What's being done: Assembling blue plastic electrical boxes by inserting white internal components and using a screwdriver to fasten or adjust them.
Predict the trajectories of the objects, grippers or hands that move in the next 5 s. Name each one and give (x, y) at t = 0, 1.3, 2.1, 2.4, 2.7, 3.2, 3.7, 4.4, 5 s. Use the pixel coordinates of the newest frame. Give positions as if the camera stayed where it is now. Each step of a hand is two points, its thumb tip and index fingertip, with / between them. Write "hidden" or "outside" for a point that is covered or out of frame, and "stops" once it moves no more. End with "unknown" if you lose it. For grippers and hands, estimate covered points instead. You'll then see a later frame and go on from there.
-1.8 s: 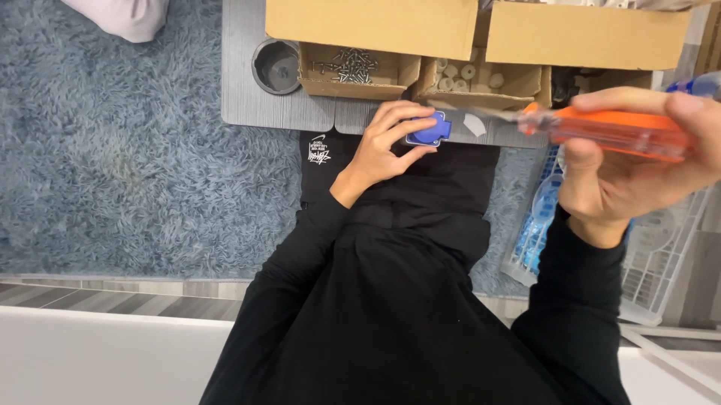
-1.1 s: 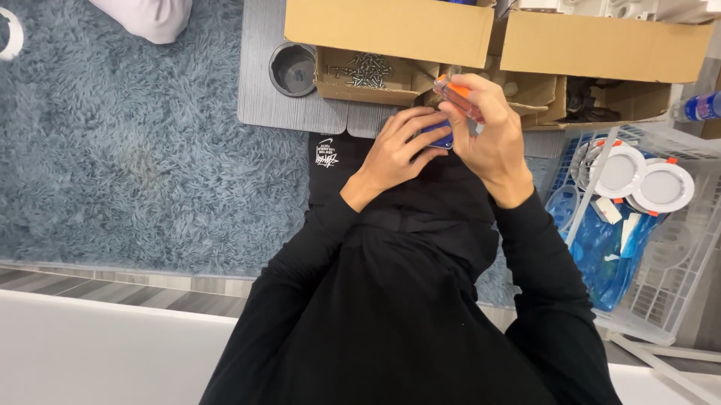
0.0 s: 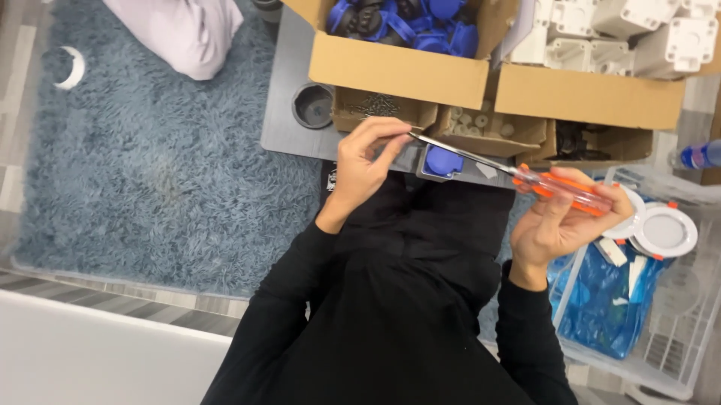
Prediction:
orange-handled screwdriver: (539, 181) (475, 195) (408, 131) (426, 131) (443, 130) (453, 137) stops
left hand: (407, 142)/(409, 130) (448, 220)/(457, 176) (426, 151)/(408, 100) (440, 150)/(435, 102) (450, 150)/(464, 99) (463, 138)/(480, 122) (471, 147)/(482, 111) (452, 128)/(483, 113) (478, 157)/(486, 117)
right hand: (566, 191)/(601, 188) (467, 197)/(524, 169) (434, 183)/(462, 158) stops

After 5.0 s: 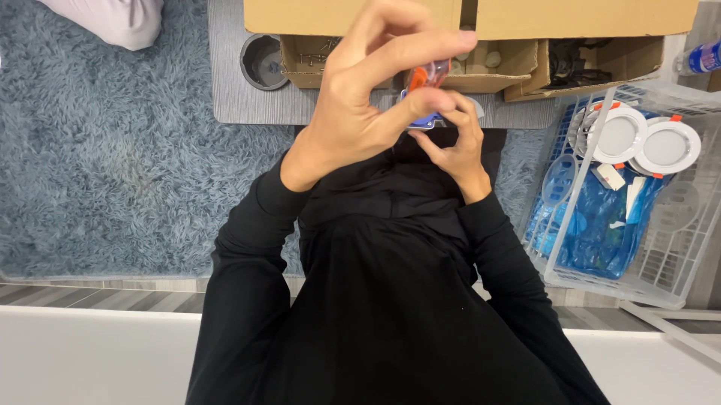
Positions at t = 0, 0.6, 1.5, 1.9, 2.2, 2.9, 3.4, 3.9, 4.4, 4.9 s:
orange-handled screwdriver: (424, 78) (433, 68) (428, 86) (421, 75) (414, 86) (427, 74) (427, 54) (423, 70) (431, 60) (432, 66)
left hand: (457, 100)/(462, 47) (448, 80)/(465, 35) (438, 95)/(467, 60) (432, 89)/(458, 40) (445, 106)/(461, 47) (428, 68)/(471, 30) (434, 67)/(463, 22) (455, 92)/(461, 22) (439, 73)/(462, 17) (434, 68)/(461, 17)

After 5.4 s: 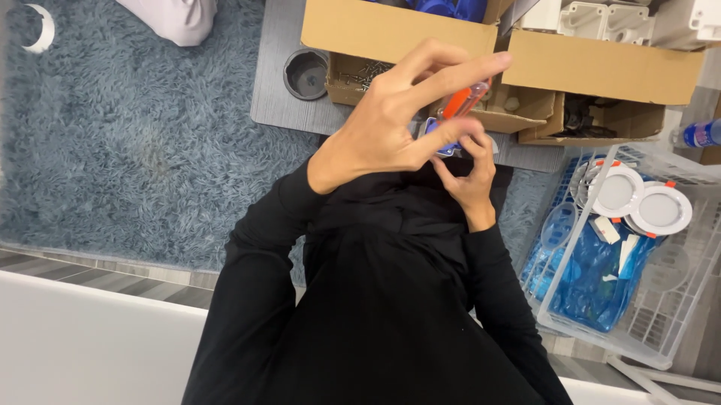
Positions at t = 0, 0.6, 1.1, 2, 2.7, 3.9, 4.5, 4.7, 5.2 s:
orange-handled screwdriver: (458, 104) (367, 86) (363, 83) (352, 96) (365, 163) (374, 157) (352, 140) (345, 120) (368, 104)
small metal screw: hidden hidden hidden hidden (462, 140) (465, 151) (462, 146) (427, 128) (432, 124)
left hand: (479, 130)/(497, 67) (370, 95)/(333, 50) (373, 86)/(352, 74) (358, 103)/(325, 88) (361, 186)/(314, 158) (369, 163)/(324, 129) (345, 148)/(289, 105) (345, 127)/(288, 84) (379, 111)/(341, 71)
right hand: (435, 156)/(462, 139) (432, 158)/(460, 138) (431, 156)/(460, 138) (431, 157)/(459, 137) (444, 152)/(463, 132) (469, 151)/(474, 145) (461, 154)/(478, 137) (423, 161)/(431, 153) (423, 154)/(427, 150)

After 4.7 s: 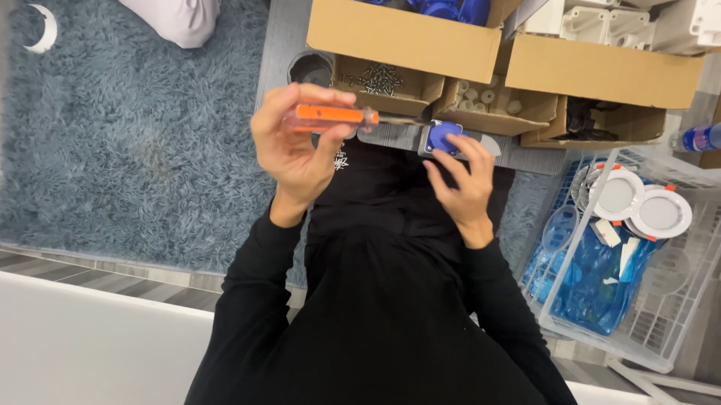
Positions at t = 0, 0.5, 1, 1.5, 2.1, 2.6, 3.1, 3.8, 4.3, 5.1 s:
orange-handled screwdriver: (347, 116) (370, 100) (383, 89) (412, 74) (477, 83) (469, 68) (466, 62) (474, 81) (476, 76) (468, 78)
white electrical box with blue socket lid: (443, 138) (443, 137) (449, 139) (456, 133) (457, 134) (446, 138) (438, 140) stops
small metal screw: (429, 124) (434, 120) (443, 126) (475, 114) hidden hidden hidden hidden hidden hidden
left hand: (347, 123)/(290, 79) (381, 107)/(343, 67) (387, 96)/(363, 47) (409, 77)/(395, 26) (481, 104)/(493, 33) (472, 83)/(504, 28) (489, 73)/(512, 36) (497, 94)/(524, 41) (503, 91)/(526, 32) (496, 94)/(510, 44)
right hand: (424, 158)/(433, 150) (424, 151)/(428, 147) (443, 157)/(454, 144) (428, 149)/(442, 146) (432, 145)/(439, 149) (424, 151)/(431, 154) (419, 152)/(424, 153) (415, 148)/(423, 151) (416, 150)/(425, 153) (417, 151)/(426, 158)

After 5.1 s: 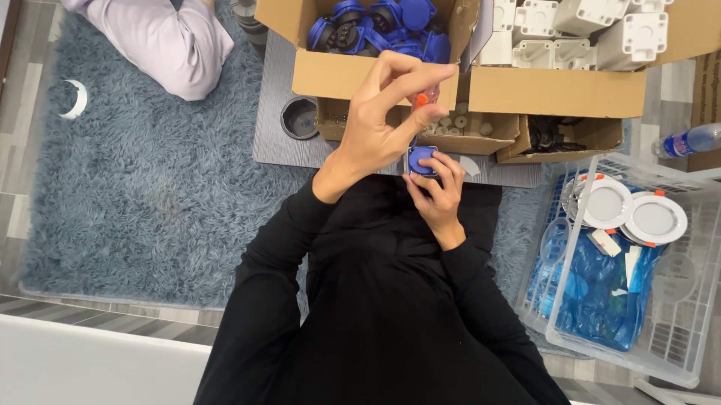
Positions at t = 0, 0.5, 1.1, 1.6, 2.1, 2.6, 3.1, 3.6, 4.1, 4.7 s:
left hand: (448, 112)/(450, 73) (445, 104)/(450, 67) (423, 90)/(442, 55) (431, 95)/(455, 70) (460, 126)/(462, 81) (453, 115)/(455, 75) (444, 101)/(450, 69) (438, 103)/(450, 77) (428, 98)/(449, 77) (446, 130)/(455, 88)

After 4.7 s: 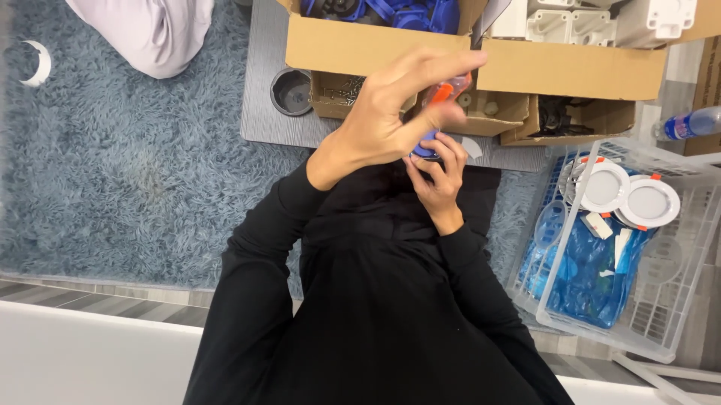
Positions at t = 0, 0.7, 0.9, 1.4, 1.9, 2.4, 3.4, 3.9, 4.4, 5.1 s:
orange-handled screwdriver: (446, 92) (445, 72) (444, 75) (443, 99) (414, 152) (423, 175) (437, 212) stops
white electrical box with blue socket lid: (425, 145) (424, 142) (424, 143) (425, 149) (431, 155) (426, 144) (406, 180) (419, 176) stops
left hand: (459, 112)/(476, 64) (449, 81)/(472, 42) (449, 79)/(474, 41) (461, 121)/(475, 68) (418, 164)/(424, 140) (415, 208)/(433, 216) (392, 168)/(409, 141) (407, 192)/(407, 141) (413, 216)/(415, 157) (404, 185)/(415, 152)
right hand: (406, 156)/(415, 162) (406, 156)/(415, 165) (406, 156)/(416, 165) (406, 159)/(414, 165) (409, 168)/(418, 167) (419, 158)/(450, 129) (402, 206)/(419, 169) (419, 197)/(437, 156) (439, 200)/(435, 152) (416, 200)/(427, 179)

